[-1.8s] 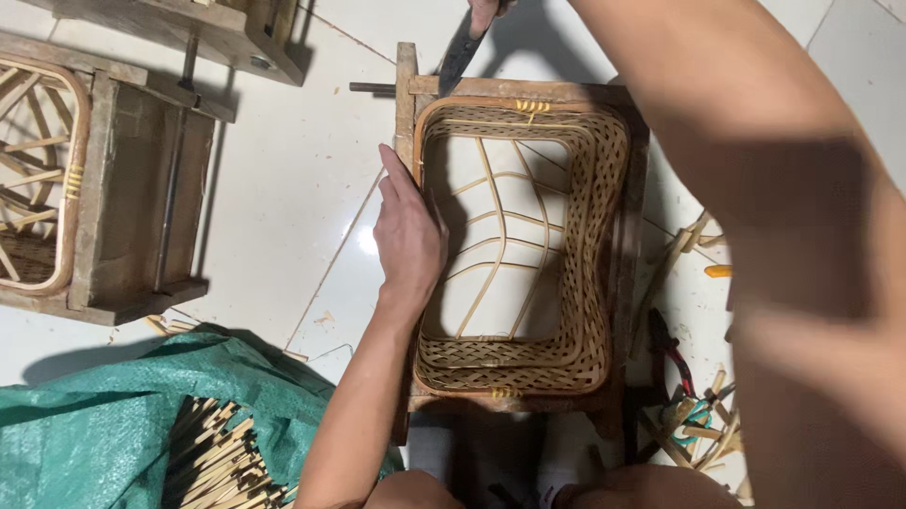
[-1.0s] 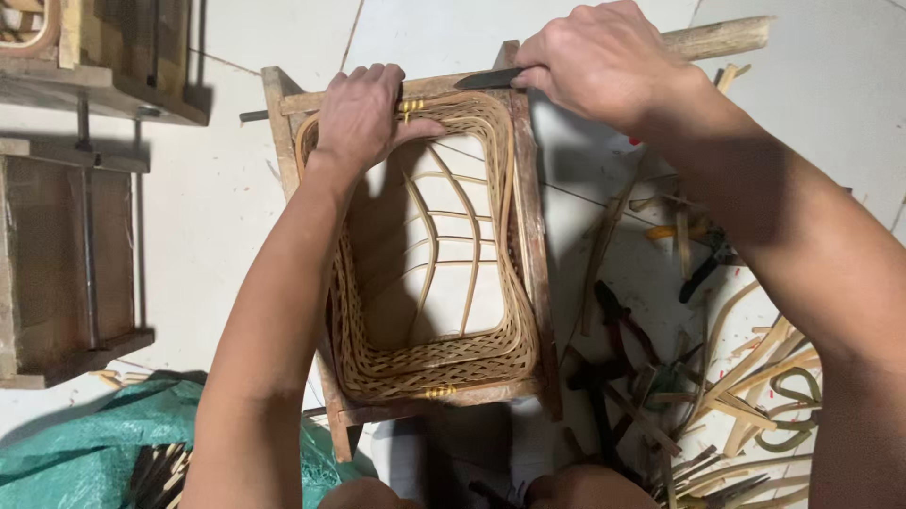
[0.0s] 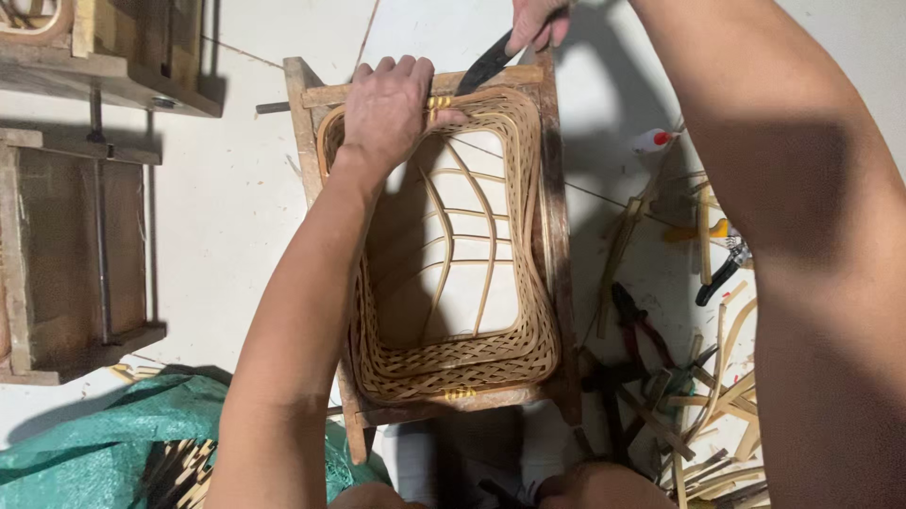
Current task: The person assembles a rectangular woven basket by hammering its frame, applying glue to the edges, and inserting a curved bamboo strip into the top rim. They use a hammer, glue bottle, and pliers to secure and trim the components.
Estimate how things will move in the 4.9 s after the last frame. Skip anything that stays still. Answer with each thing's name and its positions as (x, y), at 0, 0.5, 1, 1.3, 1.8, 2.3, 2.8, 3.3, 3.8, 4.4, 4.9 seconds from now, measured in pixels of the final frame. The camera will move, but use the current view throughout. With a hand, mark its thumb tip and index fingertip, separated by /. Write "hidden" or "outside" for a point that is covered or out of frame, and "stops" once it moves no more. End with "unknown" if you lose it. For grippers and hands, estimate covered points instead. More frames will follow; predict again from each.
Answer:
woven basket in wooden frame: (439, 243) (436, 242) (429, 239) (428, 241) (423, 240) (425, 237) (422, 254) (430, 256) (418, 253) (422, 282) (408, 245)
knife with wooden handle: (521, 35) (675, 110) (583, 57) (579, 55) (654, 256) (602, 240) (634, 268) (702, 413) (695, 384) (732, 362) (697, 370)
left hand: (462, 127)/(414, 90) (474, 133)/(424, 95) (491, 119)/(429, 94) (492, 118)/(433, 87) (540, 205)/(465, 151) (565, 262)/(502, 212) (571, 263)/(503, 207) (581, 243)/(484, 198) (551, 234)/(502, 182) (476, 443)/(448, 379) (426, 405)/(417, 367)
right hand: (512, 43)/(525, 43) (603, 96)/(617, 107) (565, 81)/(578, 69) (575, 65)/(588, 64) (626, 230)/(621, 232) (567, 198)/(571, 215) (592, 221)/(597, 246) (697, 382)/(696, 375) (694, 376)/(693, 378) (722, 365)/(734, 369) (530, 400)/(532, 358)

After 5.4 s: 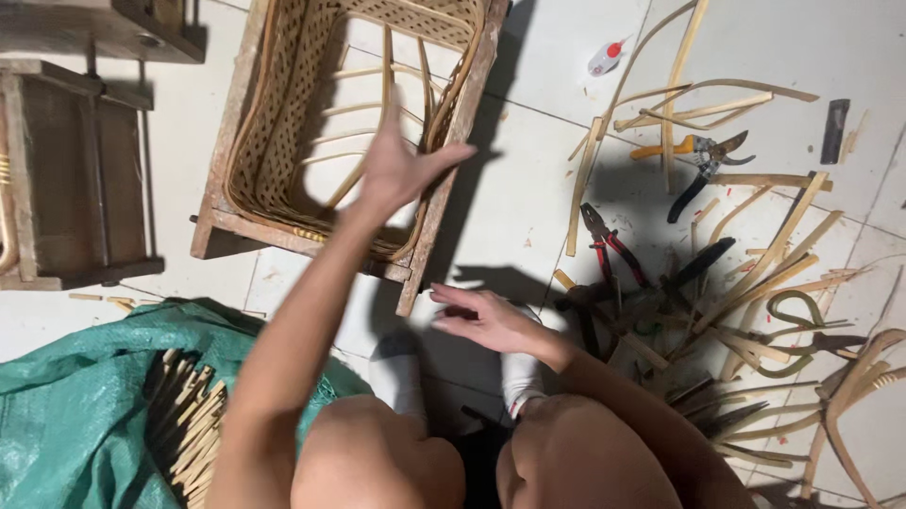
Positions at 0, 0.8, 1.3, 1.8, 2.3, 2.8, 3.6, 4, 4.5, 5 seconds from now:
woven basket in wooden frame: (361, 113) (377, 130) (389, 132) (397, 129) (380, 153) (387, 171) (392, 175) (393, 173) stops
knife with wooden handle: (677, 286) (677, 286) (677, 286) (776, 271) (742, 257) stops
teal-handled scissors: (657, 289) (657, 289) (657, 289) (657, 289) (666, 280) (698, 263) (514, 276) (512, 271) (526, 272) (527, 268)
left hand: (473, 154)/(388, 78) (425, 228)/(418, 188) (429, 229)/(401, 214) (440, 233)/(405, 171) (437, 252)/(422, 218) (418, 293)/(404, 230) (387, 296)/(372, 262) stops
right hand: (445, 326)/(434, 289) (667, 330)/(667, 319) (647, 268)/(660, 292) (721, 284)/(723, 285) (651, 296)/(673, 295) (690, 274)/(700, 268) (521, 288)/(538, 258) (507, 286)/(531, 261) (514, 283)/(535, 255) (514, 281)/(536, 250)

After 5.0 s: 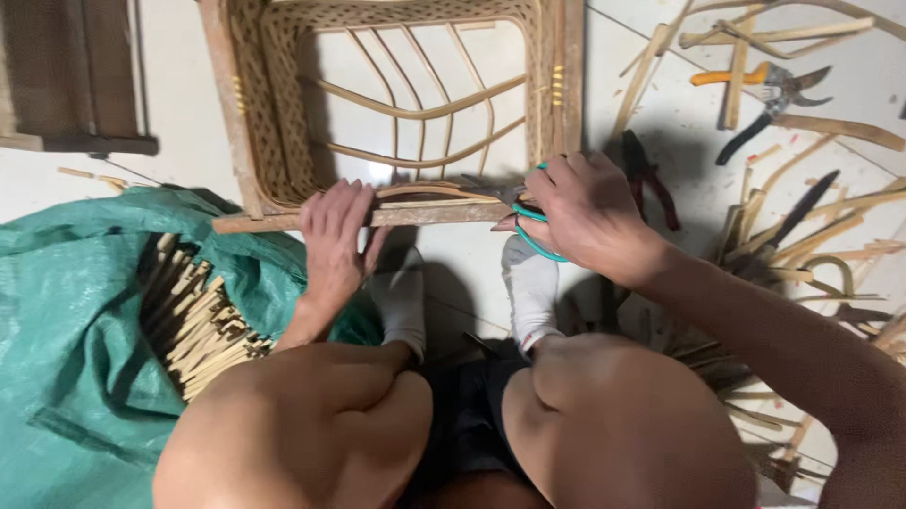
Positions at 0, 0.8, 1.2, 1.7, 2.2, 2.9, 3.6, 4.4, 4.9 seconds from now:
woven basket in wooden frame: (396, 88) (400, 90) (400, 91) (403, 92) (405, 94) (409, 93) (425, 90) (430, 87) (429, 76)
teal-handled scissors: (527, 215) (503, 207) (495, 197) (476, 197) (463, 188) (460, 189) (453, 174) (430, 180) (390, 178)
left hand: (382, 228)/(369, 192) (382, 230)/(373, 190) (378, 230)/(369, 189) (379, 231)/(370, 188) (382, 232)/(370, 186) (380, 231)/(370, 185) (362, 239)/(344, 200) (360, 239)/(342, 199) (355, 236)/(332, 197)
right hand: (514, 229)/(542, 196) (500, 222)/(526, 193) (498, 215)/(519, 179) (482, 221)/(508, 193) (470, 229)/(497, 179) (462, 220)/(490, 185) (452, 213)/(478, 168) (447, 215)/(462, 176) (426, 213)/(451, 178)

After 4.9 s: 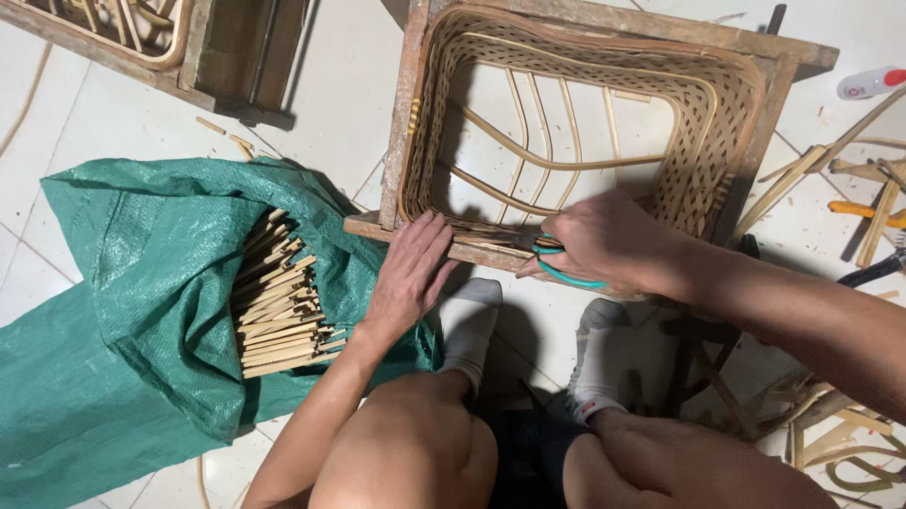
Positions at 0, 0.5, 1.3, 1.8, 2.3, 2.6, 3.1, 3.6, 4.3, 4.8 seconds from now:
woven basket in wooden frame: (580, 141) (522, 158) (515, 170) (528, 160) (520, 151) (536, 148) (559, 110) (548, 92) (525, 133) (545, 108)
teal-handled scissors: (545, 249) (722, 273) hidden hidden hidden hidden hidden hidden hidden (733, 399)
left hand: (452, 265)/(447, 226) (500, 285)/(492, 217) (420, 123)/(327, 58) (420, 107)/(334, 47) (361, 71)/(361, 73) (426, 110)/(343, 54) outside outside (478, 120)/(397, 89) (463, 66)/(441, 56)
right hand: (534, 269)/(568, 242) (706, 254)/(723, 239) (777, 322)/(801, 309) (704, 167)/(707, 154) (766, 167)/(715, 154) (760, 175)/(720, 167) (670, 239)/(672, 222) (789, 129)/(789, 123) (732, 256)/(753, 224) (624, 312)/(645, 295)

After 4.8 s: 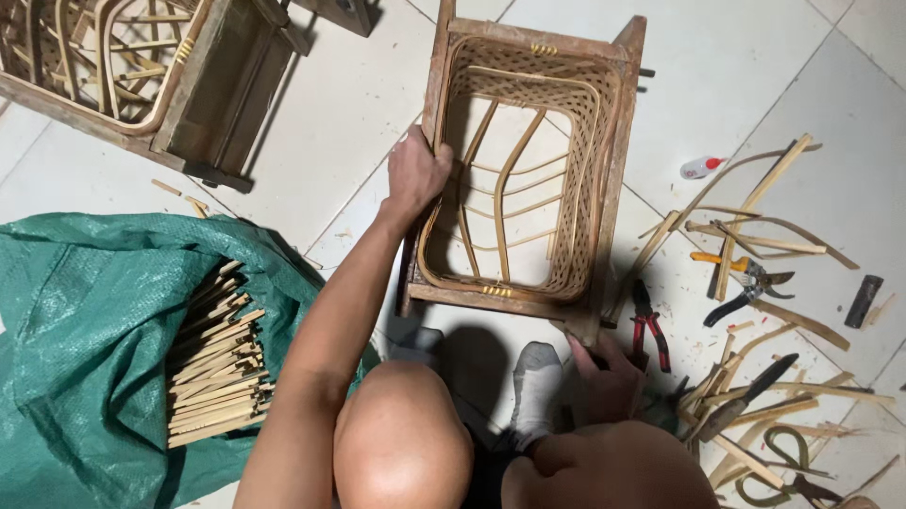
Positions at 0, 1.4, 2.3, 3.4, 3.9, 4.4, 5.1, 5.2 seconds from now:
long bamboo strip: hidden hidden hidden (272, 295) (482, 244) (485, 431) outside outside
left hand: (441, 149)/(421, 141) (449, 192)/(425, 177) (222, 325)/(218, 305) (380, 276)/(358, 253) (242, 301)/(249, 288) (245, 223)/(239, 191) (470, 205)/(506, 177) (459, 197)/(495, 167)
right hand: (574, 344)/(588, 330) (491, 109)/(463, 130) (553, 169)/(545, 172) (417, 246)/(401, 229) unknown

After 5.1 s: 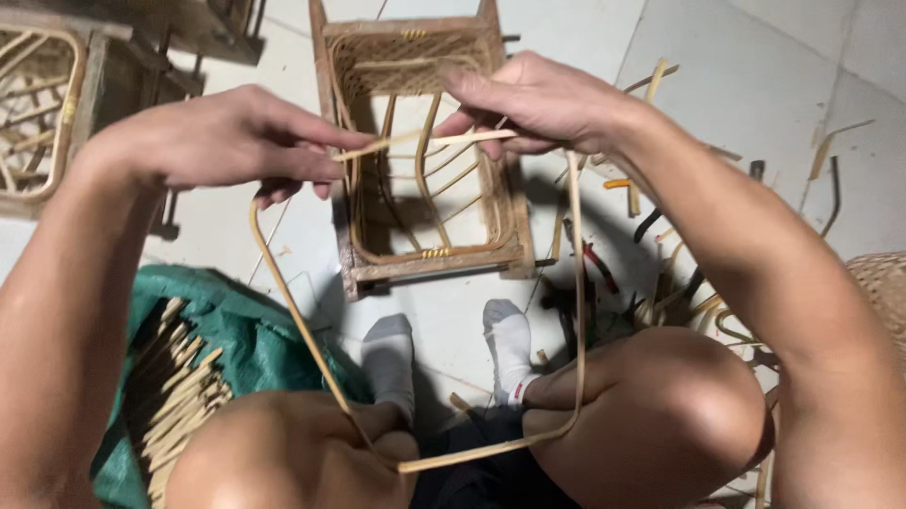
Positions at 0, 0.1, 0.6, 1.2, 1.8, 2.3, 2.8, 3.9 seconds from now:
woven basket in wooden frame: (422, 148) (422, 148) (422, 148) (422, 148) (423, 144) (412, 171) (414, 164) (434, 182)
long bamboo strip: (481, 452) (475, 448) (446, 270) (443, 249) (437, 245) (443, 273) (459, 256) (468, 258)
left hand: (338, 168)/(369, 139) (327, 163)/(357, 133) (260, 139)/(235, 112) (372, 128)/(359, 79) (352, 191)/(349, 128) (416, 266)/(384, 266) (483, 259)/(472, 260) (442, 55)/(435, 53)
right hand: (464, 74)/(460, 128) (478, 86)/(473, 104) (627, 112)/(649, 78) (487, 108)/(500, 67) (485, 140)/(492, 107) (488, 169)/(493, 137) (493, 167)/(493, 132) (500, 173)/(506, 135)

